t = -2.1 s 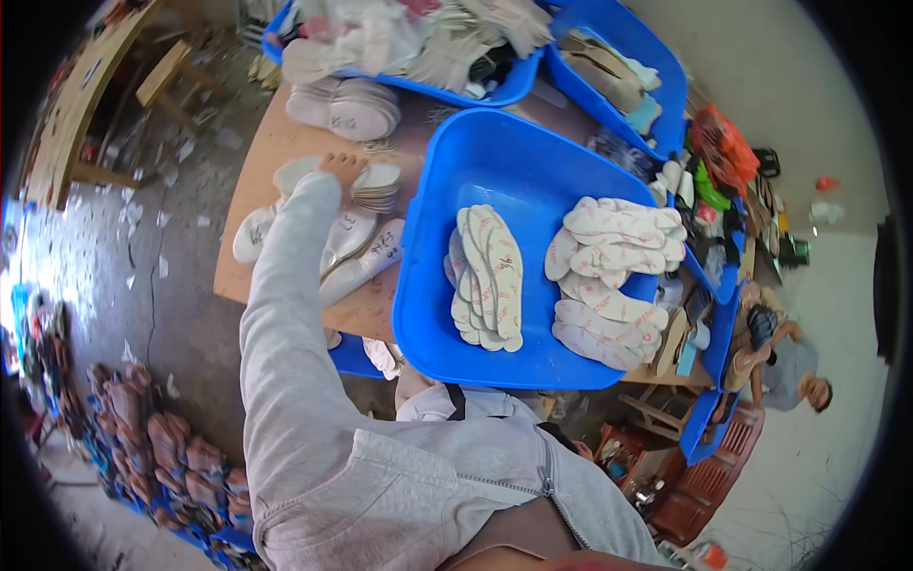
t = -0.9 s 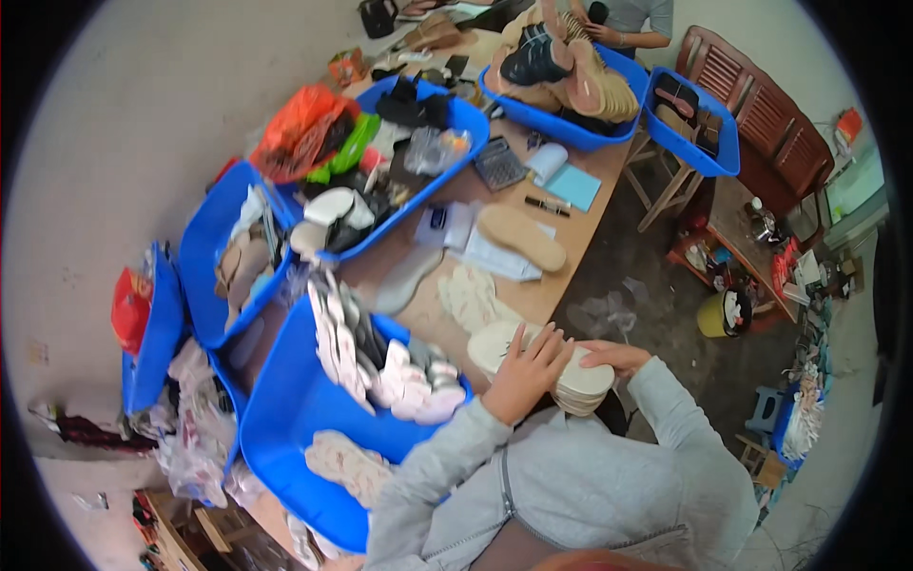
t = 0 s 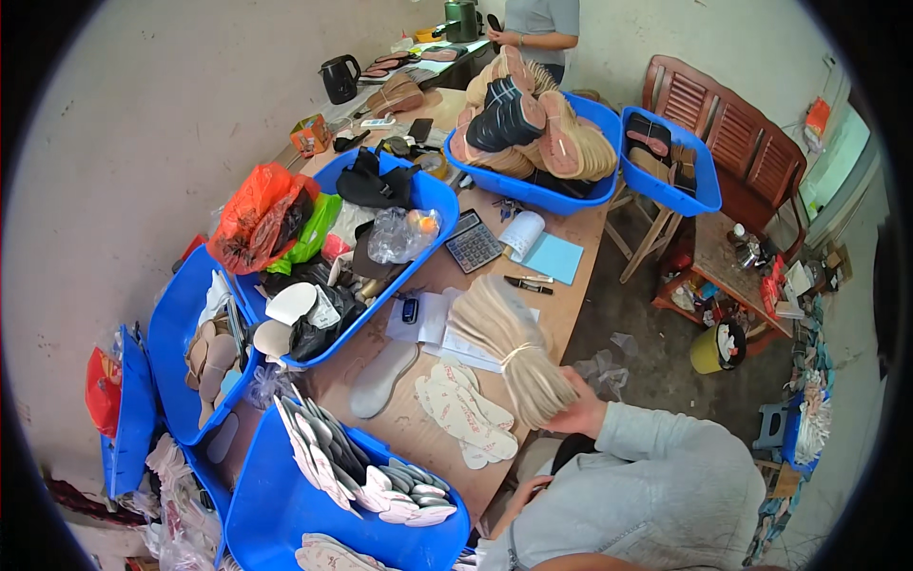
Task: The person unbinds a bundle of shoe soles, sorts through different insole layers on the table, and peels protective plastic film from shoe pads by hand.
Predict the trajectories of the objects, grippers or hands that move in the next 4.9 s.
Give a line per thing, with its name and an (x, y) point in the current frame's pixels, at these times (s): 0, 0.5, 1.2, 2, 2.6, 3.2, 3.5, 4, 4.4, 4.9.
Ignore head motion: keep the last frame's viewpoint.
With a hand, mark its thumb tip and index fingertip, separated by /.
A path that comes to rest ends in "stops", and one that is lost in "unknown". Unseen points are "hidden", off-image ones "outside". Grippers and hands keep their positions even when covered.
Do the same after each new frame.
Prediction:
stack of white insoles: (511, 350) (505, 376) (530, 447) (536, 413) (540, 403) (533, 385) (528, 381) (520, 396) (533, 403) (523, 406)
white elastic band: (515, 353) (525, 406) (546, 447) (550, 430) (556, 416) (553, 425) (553, 426) (519, 382) (540, 382) (534, 401)
clear plastic film marked 35-36: hidden (509, 373) (523, 440) (539, 404) (538, 393) (525, 374) (515, 373) (506, 388) (526, 396) (515, 398)
left hand: (547, 490)/(551, 476) (547, 484)/(552, 470) (515, 458)/(510, 430) (539, 411)/(516, 398) (537, 402)/(528, 385) (519, 383)/(518, 366) (504, 382)/(511, 363) (498, 401)/(507, 376) (515, 407)/(517, 384) (509, 409)/(504, 387)
right hand: (558, 367)/(525, 375) (549, 416)/(525, 376) (568, 460)/(551, 433) (557, 430)/(557, 423) (561, 428)/(563, 427) (564, 439)/(563, 430) (563, 435)/(563, 433) (579, 406)/(579, 405) (560, 376)/(554, 367) (561, 393)/(554, 386)

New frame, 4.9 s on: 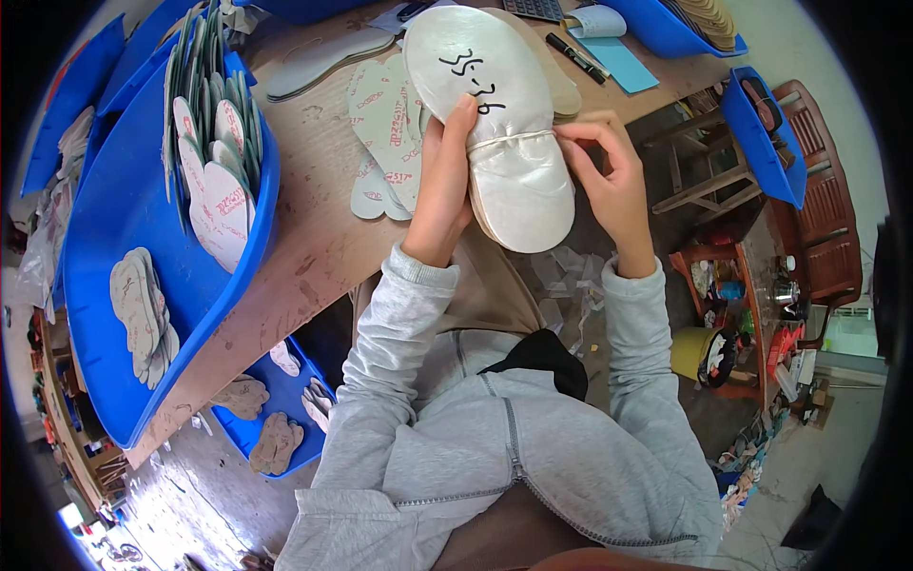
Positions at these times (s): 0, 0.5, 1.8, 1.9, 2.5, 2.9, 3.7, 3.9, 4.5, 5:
stack of white insoles: (492, 128) (458, 107) (363, 278) (358, 288) (359, 306) (351, 308) (340, 271) stops
white elastic band: (516, 136) (530, 208) hidden hidden hidden hidden hidden hidden hidden hidden
large blue plastic tub: (164, 246) (164, 246) (164, 246) (164, 246) (156, 283) (156, 282) (155, 242) stops
blue insole with printed white backing: (385, 131) (385, 131) (385, 131) (385, 131) (385, 131) (385, 131) (385, 131) (387, 126) (426, 116) (439, 98)
clear plastic film marked 35-36: (488, 103) (448, 79) (339, 262) (335, 274) (342, 283) (333, 285) (330, 257) stops
left hand: (467, 97)/(478, 90) (423, 73)/(449, 68) (316, 267)/(348, 244) (316, 282)/(349, 260) (313, 283)/(338, 262) (305, 286)/(330, 266) (316, 262)/(317, 244) stops
right hand: (567, 149)/(561, 128) (562, 241)/(564, 235) (603, 37)/(602, 30) (549, 106)/(540, 93) (283, 233)/(288, 151) (255, 222)/(281, 142) (442, 189)/(463, 144) (410, 194)/(421, 134) (486, 171)/(482, 127) (431, 123)/(458, 81)

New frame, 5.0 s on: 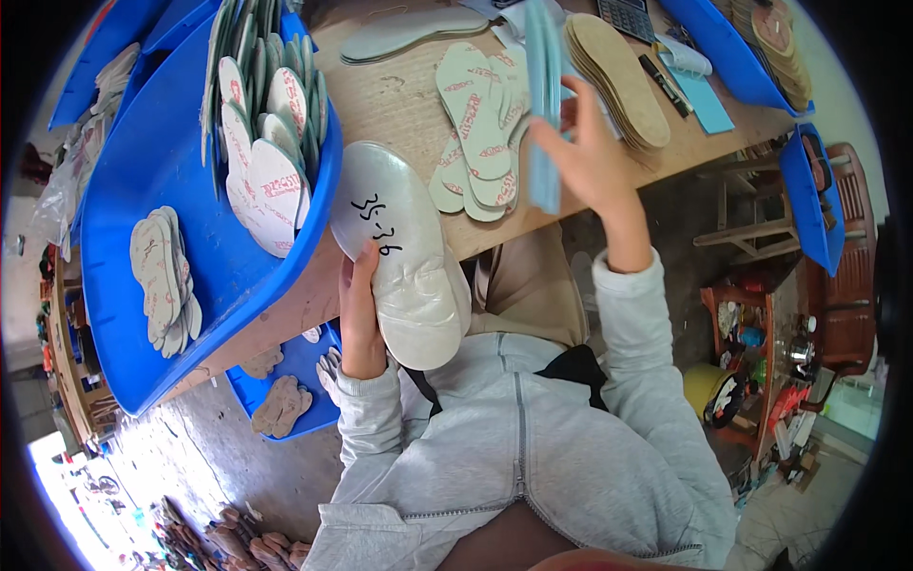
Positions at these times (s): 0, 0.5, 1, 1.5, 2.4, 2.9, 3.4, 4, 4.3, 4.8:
stack of white insoles: (399, 257) (400, 258) (400, 258) (401, 258) (400, 259) (400, 259) (396, 260) (399, 256) (399, 256) (412, 239)
blue insole with printed white backing: (544, 103) (587, 108) (575, 111) (575, 76) hidden hidden hidden hidden hidden hidden
pile of white insoles with red print: (481, 131) (481, 131) (481, 131) (481, 131) (480, 119) (481, 116) (738, 133) (680, 105) (682, 98) (673, 104)
clear plastic film marked 35-36: (388, 240) (385, 241) (386, 241) (387, 242) (382, 246) (381, 245) (378, 247) (382, 237) (388, 239) (401, 220)
left hand: (372, 245)/(375, 228) (362, 247)/(376, 230) (367, 249)/(372, 232) (369, 250)/(375, 229) (362, 250)/(380, 232) (359, 255)/(388, 235) (353, 257)/(383, 240) (366, 253)/(377, 230) (374, 245)/(377, 227) (390, 224)/(392, 212)
right hand: (530, 127)/(559, 86) (480, 159)/(495, 111) (574, 129)/(602, 119) (586, 93)/(611, 69) (501, 117)/(498, 118) (484, 144)/(476, 112) (750, 195)/(736, 158) (708, 127)/(696, 124) (710, 131)/(707, 121) (698, 135)/(693, 123)

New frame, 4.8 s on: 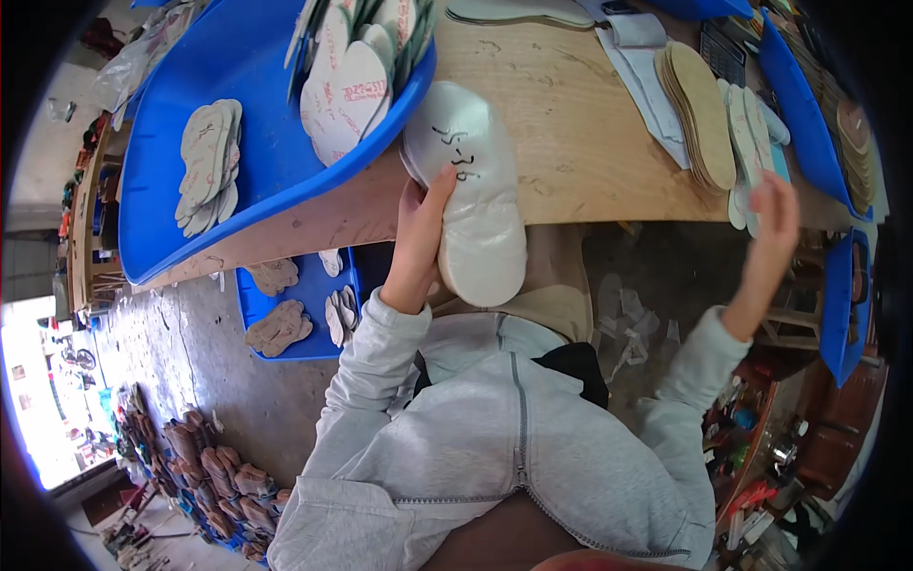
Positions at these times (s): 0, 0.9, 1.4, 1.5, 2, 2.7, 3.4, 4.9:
stack of white insoles: (468, 193) (516, 148) (519, 150) (518, 151) (529, 148) (535, 155) (530, 157) (520, 155)
clear plastic film marked 35-36: (464, 171) (533, 136) (537, 139) (536, 139) (554, 136) (561, 136) (558, 138) (542, 137)
left hand: (453, 170)/(456, 162) (529, 136)/(500, 126) (532, 139)/(501, 133) (531, 139)/(499, 133) (535, 151)/(513, 127) (519, 163)/(502, 125) (516, 166)/(500, 128) (535, 189)/(502, 140)
right hand: (761, 190)/(759, 178) (544, 220)/(548, 209) (550, 234)/(549, 224) (550, 228)/(550, 218) (538, 217)/(560, 196) (549, 198)/(565, 197) (555, 197)/(562, 199) (558, 223)/(548, 216)

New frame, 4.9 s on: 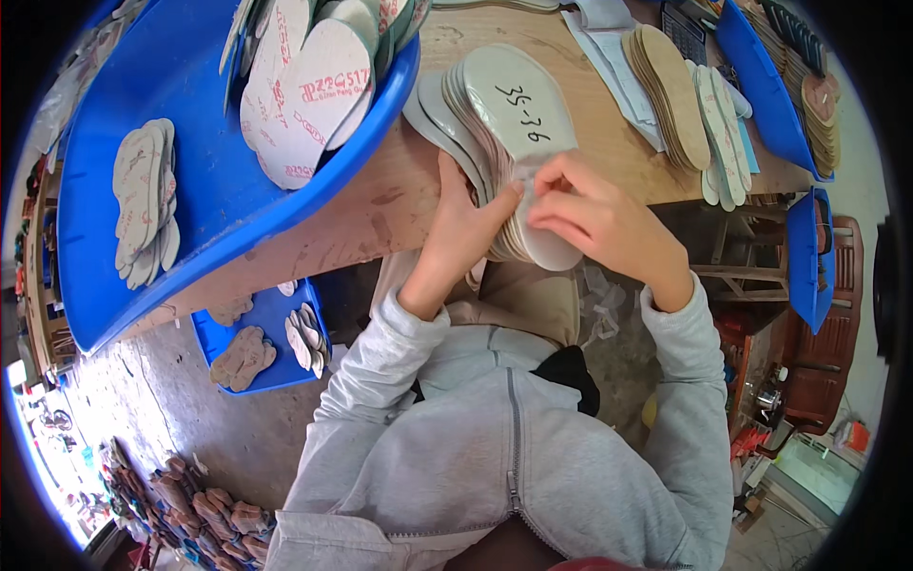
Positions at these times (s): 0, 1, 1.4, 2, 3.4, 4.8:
stack of white insoles: (495, 150) (500, 147) (502, 150) (501, 155) (498, 150) (526, 149)
left hand: (517, 187)/(472, 135) (512, 183)/(475, 144) (517, 183)/(476, 147) (520, 183)/(465, 147) (516, 209)/(477, 141) (522, 220)/(476, 131)
right hand: (551, 224)/(542, 218) (541, 231)/(535, 224) (554, 226)/(533, 217) (564, 239)/(555, 228) (572, 216)/(565, 203) unknown

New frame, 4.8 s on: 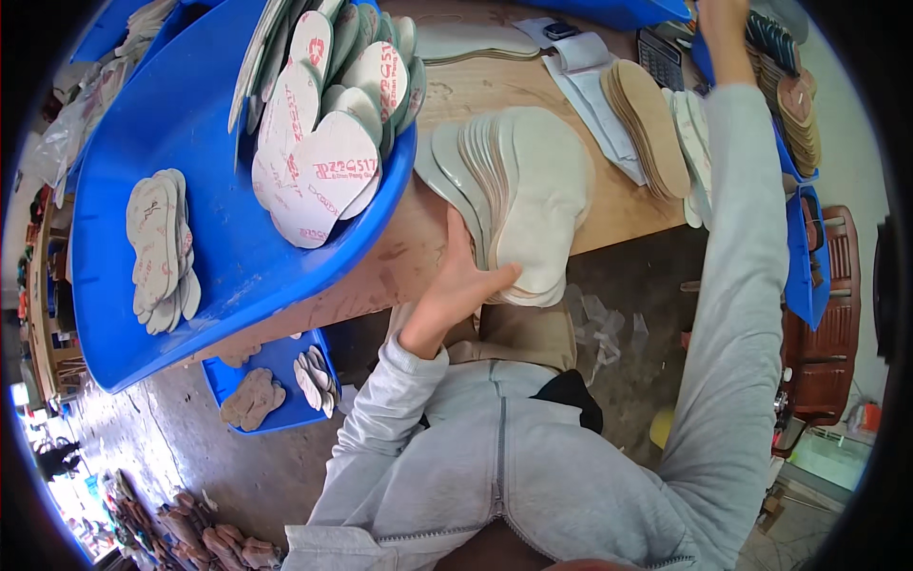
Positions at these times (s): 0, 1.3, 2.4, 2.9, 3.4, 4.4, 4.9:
stack of white insoles: (514, 200) (493, 197) (482, 194) (476, 210) (460, 241) (431, 228) (437, 223)
single off-white insole: (546, 200) (558, 195) (612, 199) stops
single tan insole: hidden (511, 225) (531, 190) (552, 195) (639, 197) (470, 183) (532, 162)
left hand: (514, 267)/(468, 186) (526, 269)/(468, 191) (509, 242)/(475, 195) (485, 231)/(468, 205) (429, 265)/(430, 239) (395, 289)/(373, 245) (519, 254)/(499, 203)
right hand: outside (572, 180)/(573, 176) (550, 179)/(557, 176) (585, 174)/(580, 160) (673, 184)/(677, 160) (486, 214)/(484, 198) (542, 223)/(544, 190)

